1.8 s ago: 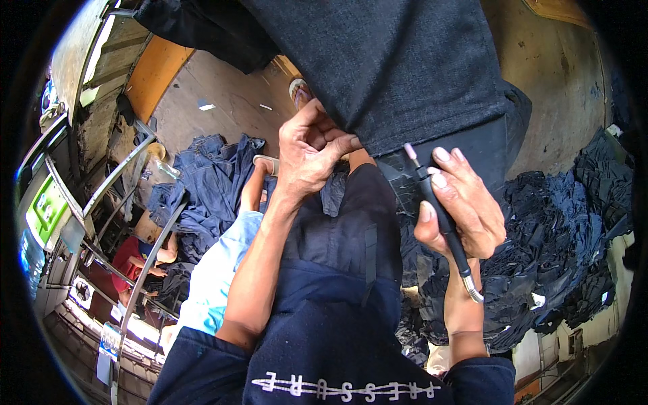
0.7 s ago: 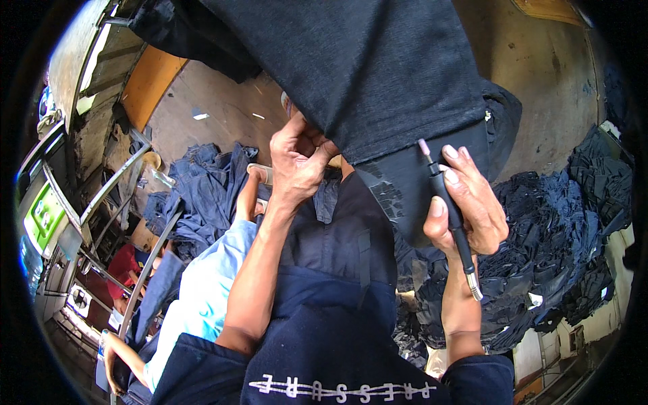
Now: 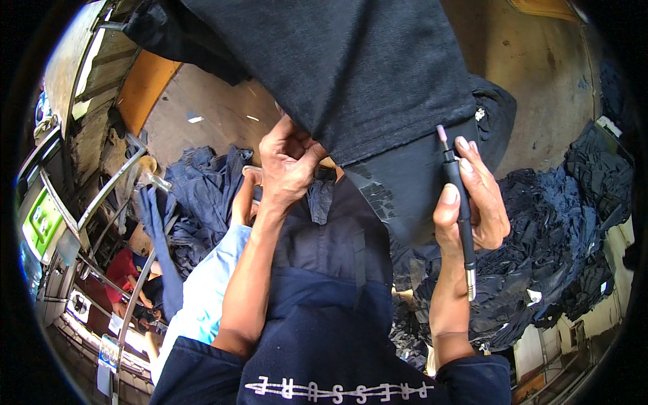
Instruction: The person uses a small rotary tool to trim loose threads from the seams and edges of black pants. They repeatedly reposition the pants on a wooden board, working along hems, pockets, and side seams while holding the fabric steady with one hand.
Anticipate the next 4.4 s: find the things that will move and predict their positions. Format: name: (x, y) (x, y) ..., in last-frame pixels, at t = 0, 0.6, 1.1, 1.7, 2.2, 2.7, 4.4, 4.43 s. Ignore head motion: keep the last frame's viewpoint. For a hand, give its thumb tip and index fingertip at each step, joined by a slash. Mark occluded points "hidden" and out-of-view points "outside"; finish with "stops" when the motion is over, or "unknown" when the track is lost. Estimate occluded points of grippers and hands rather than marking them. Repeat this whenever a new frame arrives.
black rotary tool handpiece: (461, 202) (453, 206) (454, 206) (464, 205) (519, 224) (487, 184) (458, 196) (460, 194)
black pants: (354, 71) (357, 74) (354, 73) (350, 67) (311, 4) outside (357, 35) (352, 30)
left hand: (324, 145)/(320, 116) (322, 144)/(318, 118) (323, 142)/(315, 120) (324, 141)/(317, 123) (306, 166)/(290, 116) unknown
right hand: (451, 182)/(464, 156) (445, 187)/(455, 160) (445, 185)/(455, 160) (455, 184)/(470, 156) (545, 182)/(532, 151) (477, 130)/(490, 130) (425, 147)/(474, 146) (421, 143)/(472, 142)

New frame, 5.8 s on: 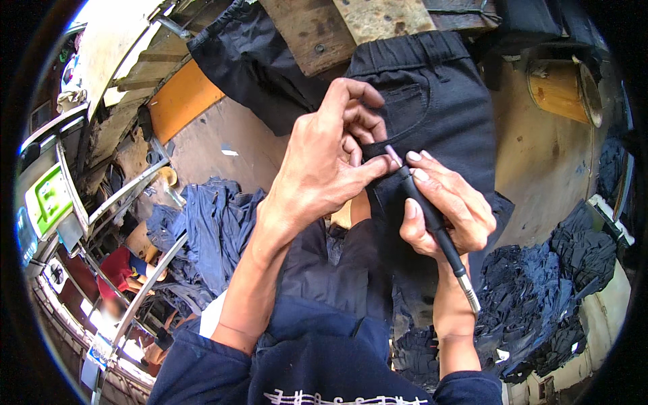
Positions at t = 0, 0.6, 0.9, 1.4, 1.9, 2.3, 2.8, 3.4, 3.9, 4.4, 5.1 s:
black rotary tool handpiece: (431, 223) (422, 217) (423, 215) (430, 212) (437, 209) (440, 205) (447, 204) (452, 197) (454, 194) (441, 210) (486, 254)
black pants: (440, 132) (441, 126) (440, 124) (441, 125) (441, 125) (442, 123) (442, 123) (440, 125) (442, 122) (441, 125) (431, 163)
left hand: (390, 159)/(376, 104) (385, 160)/(378, 105) (385, 160)/(369, 93) (391, 162)/(365, 91) (393, 163)/(364, 90) (396, 165)/(364, 89) (397, 166)/(364, 90) (396, 167)/(371, 96) (397, 166)/(375, 93) (392, 166)/(372, 94) (385, 161)/(320, 131)
right hand: (413, 193)/(420, 172) (407, 192)/(411, 168) (409, 190)/(414, 170) (421, 192)/(425, 164) (424, 187)/(435, 160) (427, 184)/(441, 158) (436, 179)/(447, 155) (443, 173)/(456, 148) (439, 172)/(456, 147) (430, 182)/(440, 156) (473, 223)/(494, 217)

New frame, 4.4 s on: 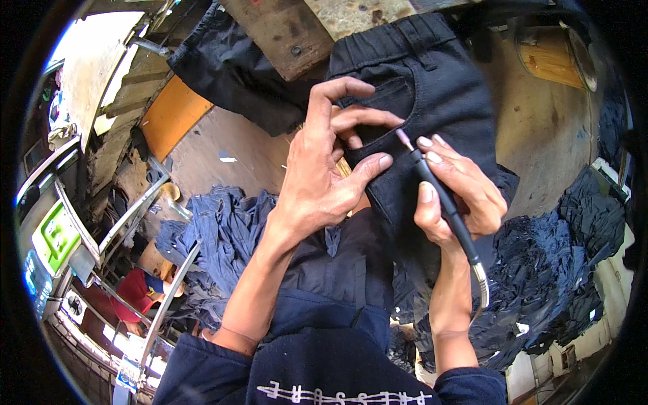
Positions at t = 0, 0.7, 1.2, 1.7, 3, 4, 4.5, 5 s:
black rotary tool handpiece: (443, 206) (494, 237) (500, 224) (502, 251) (449, 304) (437, 303) stops
black pants: (435, 111) (435, 160) (430, 188) (436, 179) (431, 183) (432, 207) stops
left hand: (388, 163)/(358, 92) (381, 158)/(311, 136) (348, 144)/(335, 145) (405, 212)/(378, 203) (412, 258)/(405, 233) stops
right hand: (429, 177)/(436, 150) (478, 207)/(499, 199) (486, 189)/(503, 185) (481, 228)/(497, 214) (446, 287)/(453, 279) (431, 289)/(438, 281) (442, 289)/(449, 278) (439, 289)/(445, 279)

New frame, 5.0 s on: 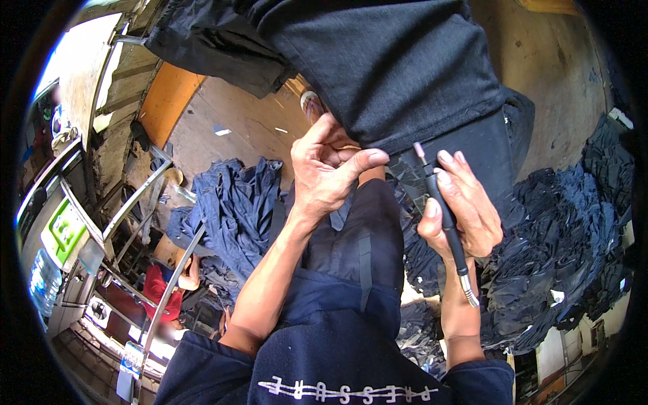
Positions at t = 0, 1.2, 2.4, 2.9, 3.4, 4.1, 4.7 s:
black rotary tool handpiece: (446, 218) (490, 201) (472, 206) (483, 202) (486, 198) (500, 191) (483, 199)
black pants: (390, 66) (386, 60) (386, 66) (380, 67) (379, 65) (373, 62) (379, 66)
left hand: (379, 153)/(363, 110) (363, 143)/(348, 135) (357, 142)/(354, 126) (355, 140)/(347, 136) (357, 140)/(344, 139) (355, 140)/(338, 147) (358, 142)/(350, 132)
right hand: (438, 194)/(442, 170) (477, 181)/(486, 155) (458, 182)/(466, 158) (475, 182)/(482, 155) (475, 176)/(486, 150) (489, 165)/(505, 144) (473, 178)/(482, 151)

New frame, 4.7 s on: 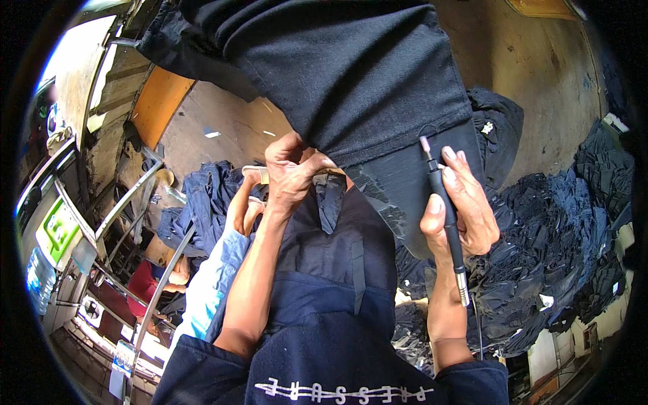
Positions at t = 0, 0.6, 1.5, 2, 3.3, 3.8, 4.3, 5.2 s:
black rotary tool handpiece: (447, 213) (444, 214) (426, 219) (425, 218) (508, 211) (465, 143) (486, 226) (469, 290)
black pants: (349, 76) (352, 75) (361, 80) (361, 84) (333, 48) (336, 11) (381, 75) (432, 220)
left hand: (327, 153)/(320, 143) (331, 155)/(322, 138) (340, 158)/(322, 150) (340, 156)/(322, 150) (331, 161)/(324, 153) outside outside (349, 179)/(358, 168)
right hand: (437, 191)/(446, 164) (437, 192)/(444, 167) (418, 199)/(422, 175) (418, 199)/(421, 174) (528, 196)/(523, 160) (465, 103)/(478, 101) (506, 224)/(512, 220) (483, 272)/(484, 274)

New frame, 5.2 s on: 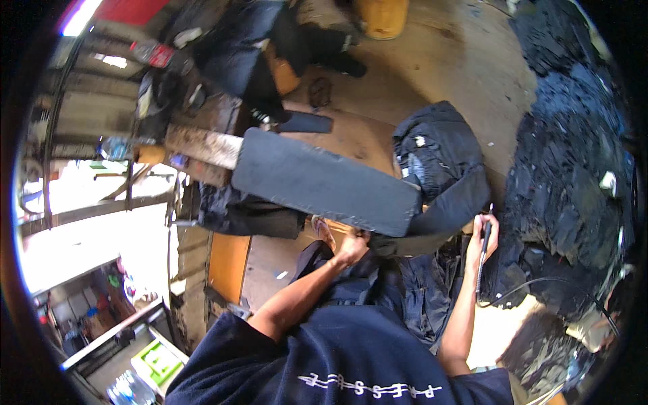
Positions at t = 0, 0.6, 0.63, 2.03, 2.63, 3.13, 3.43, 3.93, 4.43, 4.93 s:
black rotary tool handpiece: (486, 238) (461, 255) (461, 255) (464, 212) (463, 214) (435, 232) (417, 254) (351, 236) (269, 210) (369, 170)
black pants: (435, 223) (225, 240) (219, 242) hidden hidden hidden hidden hidden (177, 209) (177, 209)
black pants: (437, 147) (437, 147) (437, 147) (437, 147) (464, 145) (443, 155) (439, 172) (397, 183) (334, 179) (310, 172)
left hand: (364, 236)/(367, 227) (275, 249)/(272, 245) (268, 250)/(265, 246) (410, 169)/(428, 143) (448, 179)/(463, 174) (444, 211)/(458, 202) (403, 174)/(418, 174) (328, 151)/(340, 123) (257, 137)/(261, 131) (257, 174)/(242, 158)
right hand: (481, 218)/(486, 218) (448, 230)/(456, 229) (450, 230)/(459, 229) (458, 196)/(462, 196) (451, 194)/(473, 196) (432, 207)/(459, 213) (412, 249)/(427, 240) (355, 225)/(367, 209) (255, 199)/(262, 188) (348, 163)/(360, 149)

